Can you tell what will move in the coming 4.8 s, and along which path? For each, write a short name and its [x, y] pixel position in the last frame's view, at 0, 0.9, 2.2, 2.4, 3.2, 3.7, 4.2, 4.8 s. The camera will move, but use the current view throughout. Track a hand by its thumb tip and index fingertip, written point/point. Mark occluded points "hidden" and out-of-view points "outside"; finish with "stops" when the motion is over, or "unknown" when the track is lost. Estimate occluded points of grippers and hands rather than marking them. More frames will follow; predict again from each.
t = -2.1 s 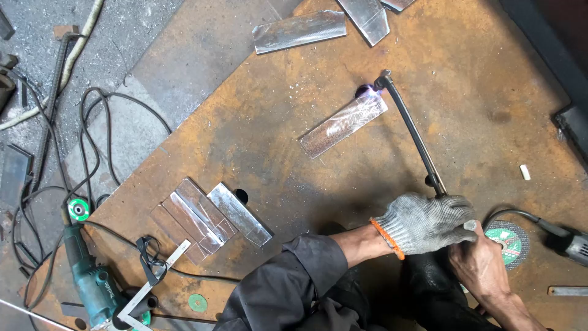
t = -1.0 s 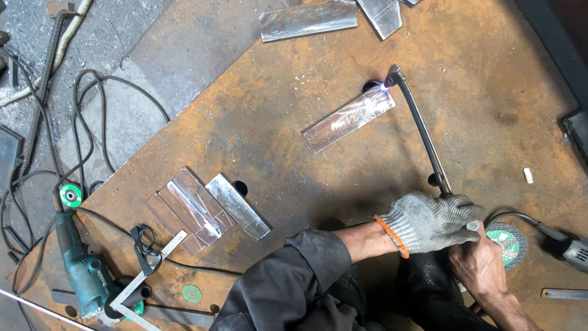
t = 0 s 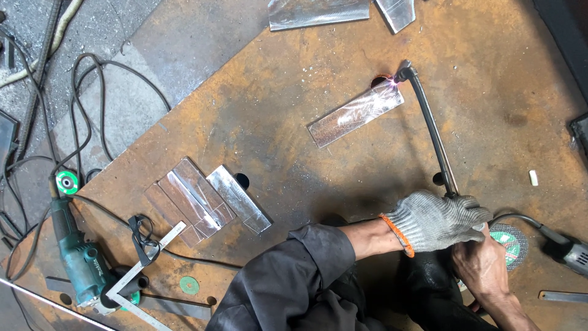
left hand: [480, 240]/[484, 218] [479, 241]/[484, 218] [483, 244]/[479, 223] [482, 244]/[475, 224] [483, 244]/[468, 224] [479, 243]/[468, 222] [480, 242]/[470, 221] [481, 243]/[465, 222]

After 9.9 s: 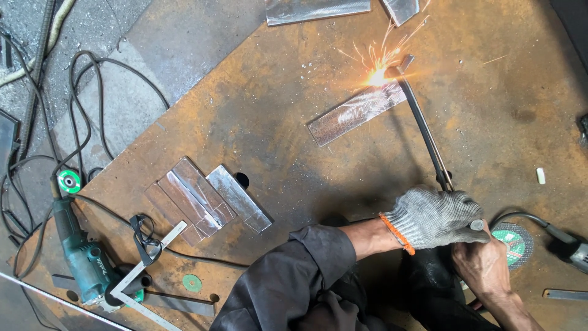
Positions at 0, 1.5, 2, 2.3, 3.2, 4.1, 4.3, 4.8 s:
left hand: [482, 242]/[463, 221] [486, 241]/[469, 219] [490, 243]/[469, 219] [491, 244]/[471, 222] [486, 241]/[471, 218] [481, 240]/[470, 218] [483, 242]/[466, 219] [486, 245]/[488, 221]

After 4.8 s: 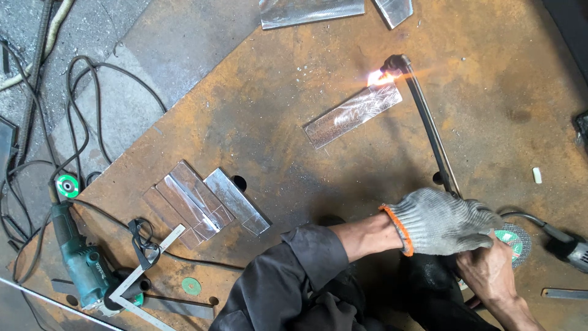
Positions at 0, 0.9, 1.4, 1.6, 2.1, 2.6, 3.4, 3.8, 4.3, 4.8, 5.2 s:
gas cutting torch: [441, 155] [503, 157] [506, 163] [472, 162] [439, 155] [431, 158] stops
shiny rust-streaked steel plate: [353, 116] [360, 121] [411, 124] stops
left hand: [487, 245]/[489, 221] [335, 145]/[337, 123] [399, 116]/[405, 109] [412, 161]/[410, 143] [478, 254]/[482, 219] [473, 242]/[473, 220] stops
right hand: [465, 244]/[469, 241] [487, 228]/[506, 240] [491, 235]/[512, 231] [473, 236]/[491, 232] [464, 242]/[470, 225] [455, 240]/[469, 229] [458, 237]/[472, 231] stops

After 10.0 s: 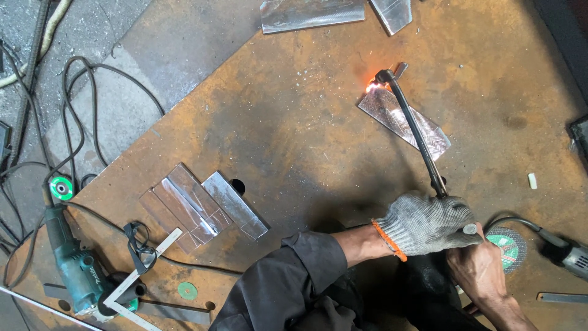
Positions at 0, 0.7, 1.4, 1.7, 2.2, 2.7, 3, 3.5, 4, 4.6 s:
gas cutting torch: [426, 157] [554, 152] [530, 146] [520, 143] [481, 141] [487, 212] [472, 129] [473, 147] [490, 150] [451, 164]
shiny rust-streaked steel plate: [403, 124] [404, 125] [284, 72] [282, 57] stops
shiny silver steel plate: [236, 205] [236, 205] [236, 205] [236, 205] [236, 205] [201, 218] [252, 175] [310, 102] [358, 105] [347, 98]
left hand: [473, 244]/[458, 223] [408, 136]/[426, 120] [295, 85]/[291, 60] [252, 159]/[230, 153] [231, 208]/[207, 213] [258, 214]/[223, 215] [289, 194]/[262, 189] [323, 136]/[285, 111] [336, 135]/[330, 102] [330, 126]/[325, 101]
right hand: [455, 245]/[462, 239] [514, 225]/[523, 234] [500, 227]/[509, 237] [496, 222]/[505, 226] [473, 210]/[477, 215] [479, 201]/[480, 218] [470, 205]/[471, 211] [470, 221]/[488, 227] [478, 224]/[490, 225] [466, 234]/[478, 233]

